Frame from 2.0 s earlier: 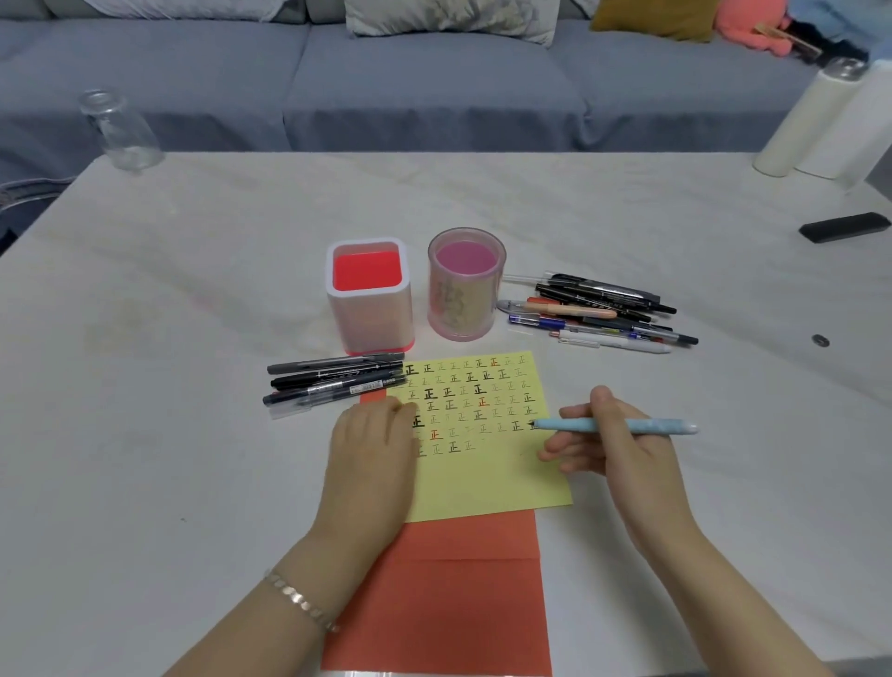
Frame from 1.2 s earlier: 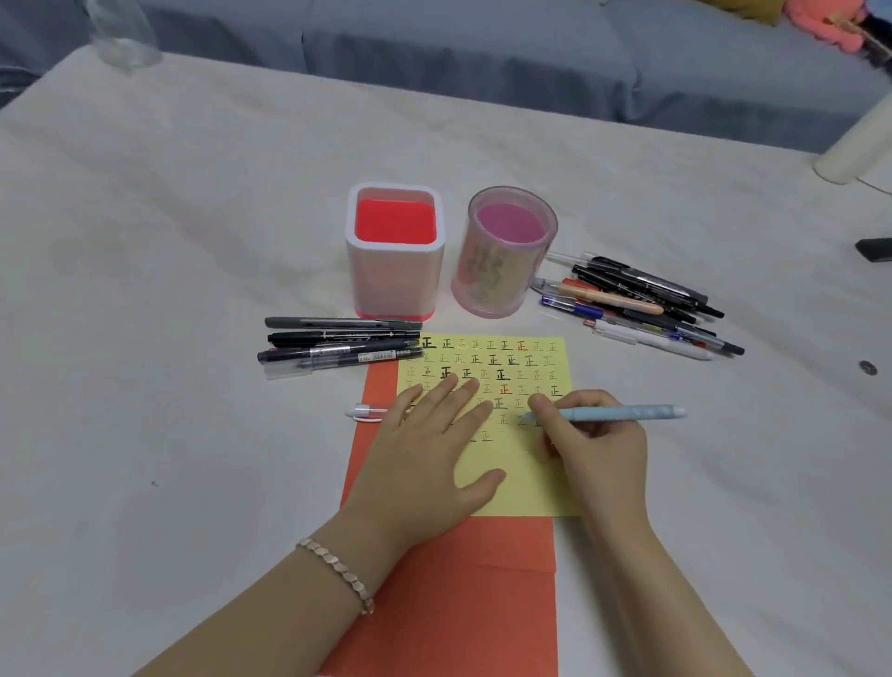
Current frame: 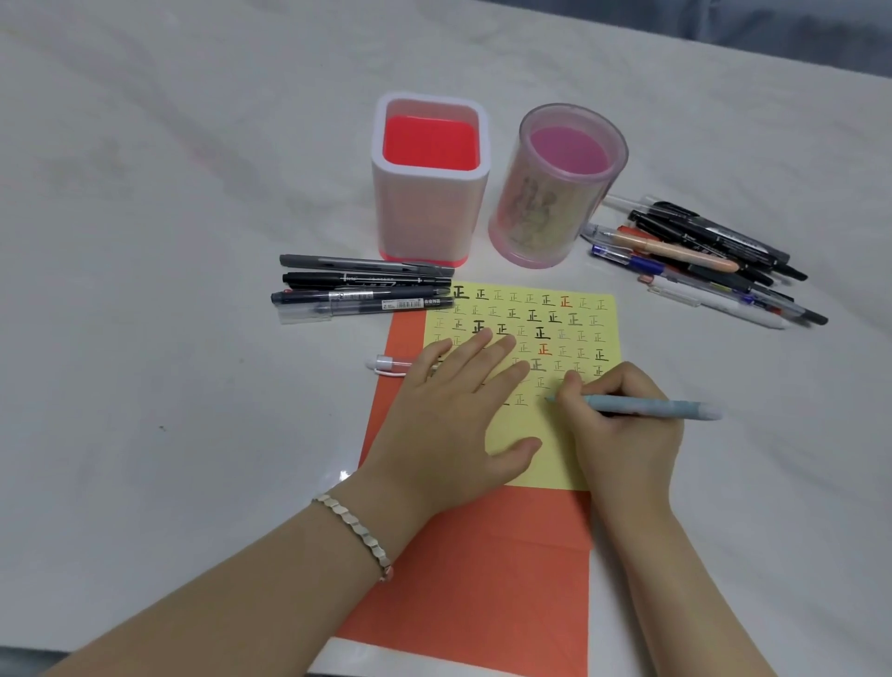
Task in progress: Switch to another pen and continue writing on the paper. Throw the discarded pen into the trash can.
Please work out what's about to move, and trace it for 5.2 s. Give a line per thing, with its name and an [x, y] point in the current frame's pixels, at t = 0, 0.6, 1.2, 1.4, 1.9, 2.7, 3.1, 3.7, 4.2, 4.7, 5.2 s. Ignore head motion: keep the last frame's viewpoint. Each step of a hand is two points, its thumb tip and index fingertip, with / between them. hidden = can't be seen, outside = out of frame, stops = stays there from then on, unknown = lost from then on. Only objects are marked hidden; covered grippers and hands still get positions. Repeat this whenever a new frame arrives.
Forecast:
light blue pen: [633, 406] [680, 415] [656, 432] [672, 435] [680, 432] [721, 445] [800, 472] [702, 489] [616, 396] outside outside
clear pen cap with white tip: [390, 367] [390, 367] [390, 367] [390, 367] [390, 367] [463, 387] [504, 404] [565, 472] [514, 410] outside hidden
left hand: [535, 434]/[521, 368] [535, 433]/[520, 368] [536, 439]/[521, 369] [534, 437]/[520, 371] [503, 408]/[513, 378] [485, 393]/[485, 388] [530, 420]/[533, 410] [650, 487]/[617, 480] [576, 400]/[561, 425] outside outside
right hand: [567, 376]/[589, 413] [609, 382]/[620, 390] [597, 416]/[599, 432] [614, 421]/[615, 437] [620, 413]/[619, 422] [732, 381]/[617, 393] outside/[653, 401] [698, 457]/[692, 509] [593, 336]/[615, 408] outside outside

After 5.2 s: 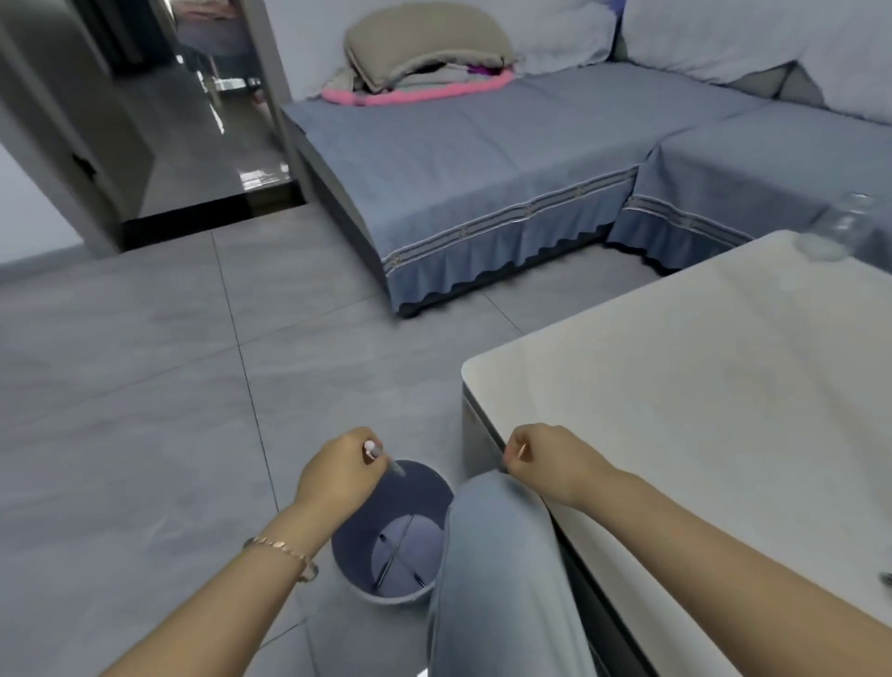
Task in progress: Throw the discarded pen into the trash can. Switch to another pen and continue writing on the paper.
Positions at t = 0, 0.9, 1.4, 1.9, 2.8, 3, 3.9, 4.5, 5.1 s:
left hand: [381, 448]/[381, 454] outside outside outside outside outside outside outside outside
right hand: [512, 449]/[506, 456] outside outside outside unknown

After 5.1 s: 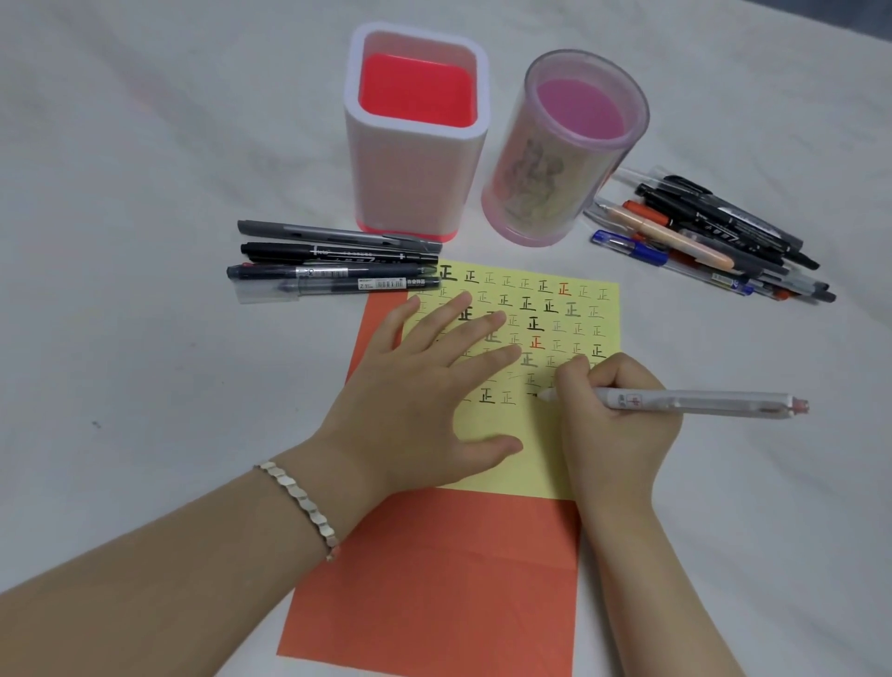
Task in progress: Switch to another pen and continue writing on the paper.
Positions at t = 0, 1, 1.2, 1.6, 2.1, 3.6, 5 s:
white retractable pen: [672, 401] [663, 399] [661, 398] [673, 403] [684, 396] [420, 223] [340, 239]
clear pen with blue grip: [672, 264] [672, 264] [672, 264] [672, 264] [672, 264] [629, 249] [727, 352]
blue pen cap: [613, 243] [613, 243] [613, 243] [613, 243] [613, 243] [613, 243] [588, 379]
left hand: [521, 436]/[515, 348] [521, 439]/[517, 347] [521, 439]/[517, 347] [521, 439]/[517, 347] [520, 440]/[519, 350] [370, 238]/[376, 248] [699, 435]/[637, 398]
right hand: [571, 362]/[585, 409] [564, 365]/[576, 408] [562, 368]/[576, 410] [576, 373]/[598, 419] [625, 310]/[598, 318] [674, 252]/[642, 206] [683, 299]/[680, 402]

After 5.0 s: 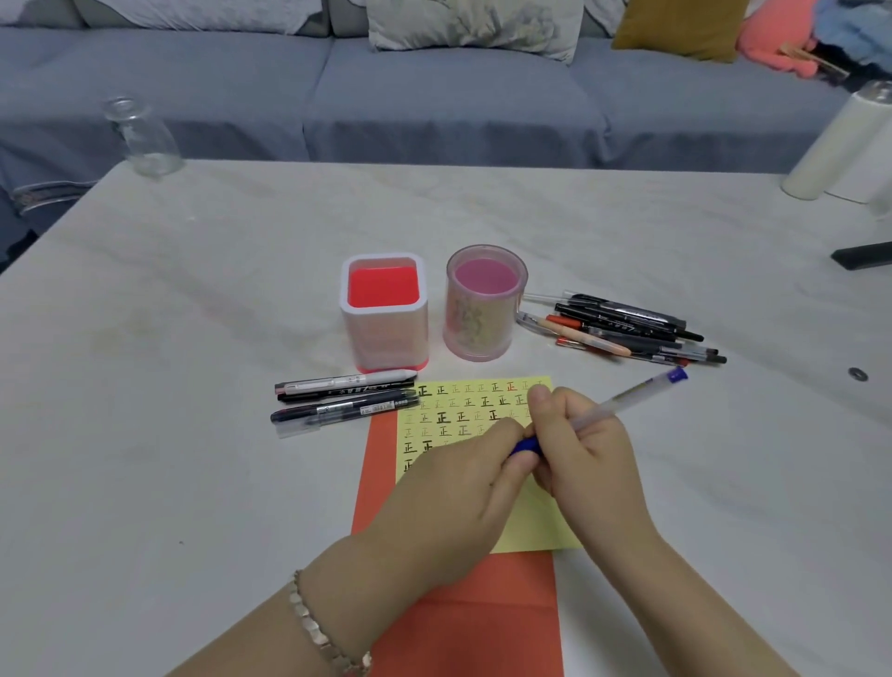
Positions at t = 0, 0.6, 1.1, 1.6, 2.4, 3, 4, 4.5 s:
clear pen with blue grip: [602, 410] [673, 466] [657, 456] [602, 456] [599, 456] [599, 458] [605, 458] [622, 461]
blue pen cap: [524, 448] [435, 450] [373, 451] stops
left hand: [549, 459]/[537, 450] [399, 452]/[410, 430] [522, 507]/[506, 451] [522, 507]/[510, 442] [523, 505]/[508, 439] [524, 504]/[511, 439] [522, 509]/[510, 441] [471, 450]/[485, 443]
right hand: [532, 384]/[550, 445] [606, 434]/[594, 452] [573, 408]/[574, 450] [543, 436]/[554, 477] [541, 440]/[553, 477] [547, 442]/[559, 479] [557, 449]/[569, 482] [552, 426]/[569, 469]

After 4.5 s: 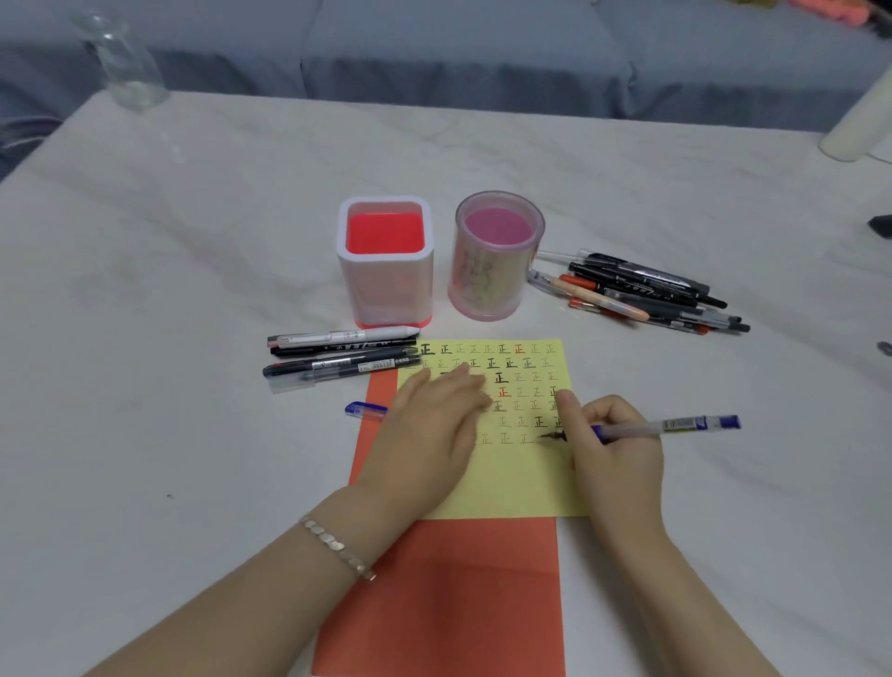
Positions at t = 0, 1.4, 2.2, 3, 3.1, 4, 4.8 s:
clear pen with blue grip: [641, 429] [632, 461] [435, 350] [346, 371] stops
blue pen cap: [368, 410] [497, 454] [388, 367] [291, 381] stops
peach fountain pen: [591, 296] [591, 296] [574, 289] [556, 406] [568, 420] [675, 428] [673, 442]
clear fountain pen cap: [545, 282] [545, 282] [546, 280] [503, 401] hidden hidden [338, 404]
left hand: [475, 411]/[490, 406] [525, 467]/[537, 458] [403, 363]/[415, 364] [501, 408]/[499, 348] [529, 422]/[527, 398] [424, 404]/[421, 401] [522, 470]/[510, 398]
right hand: [562, 390]/[580, 435] [577, 388]/[593, 454] [584, 292]/[574, 274] [536, 410]/[523, 403] [530, 424]/[526, 411] [624, 379]/[648, 428] [595, 394]/[606, 422]

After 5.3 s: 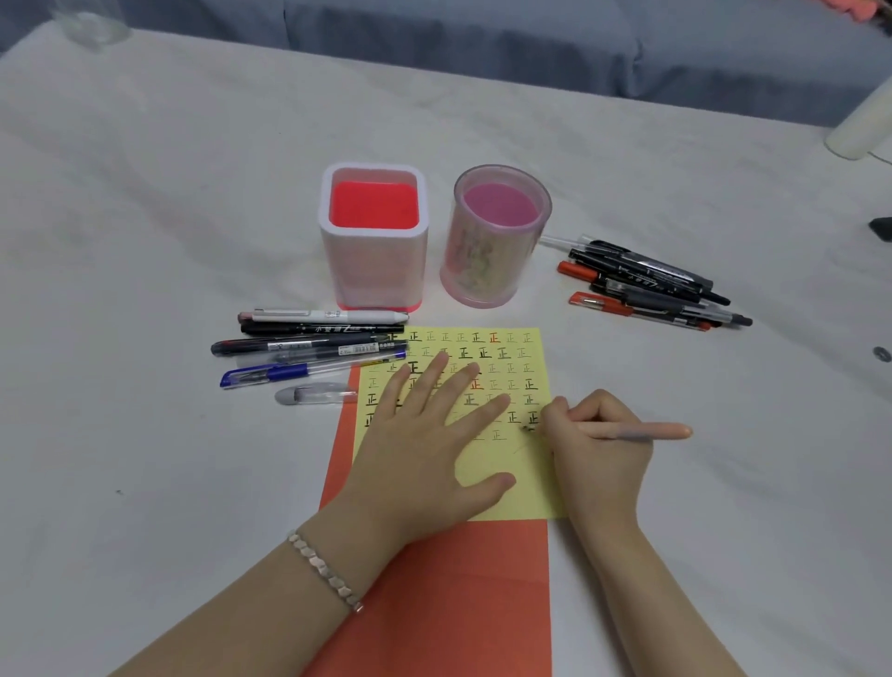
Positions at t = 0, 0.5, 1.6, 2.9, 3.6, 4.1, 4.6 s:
peach fountain pen: [610, 430] [600, 430] [603, 432] [622, 434] [616, 443] [630, 438] [612, 452]
clear fountain pen cap: [315, 395] [315, 395] [315, 395] [315, 395] [325, 410] [448, 432] [502, 460]
left hand: [508, 472]/[502, 399] [509, 471]/[502, 395] [510, 470]/[503, 394] [508, 472]/[502, 400] [317, 418]/[314, 412] [463, 431]/[475, 428] [538, 464]/[544, 438]
right hand: [556, 399]/[575, 433] [549, 403]/[571, 437] [555, 409]/[577, 441] [563, 398]/[567, 428] [529, 401]/[554, 437] [640, 377]/[557, 425] [612, 388]/[600, 457]

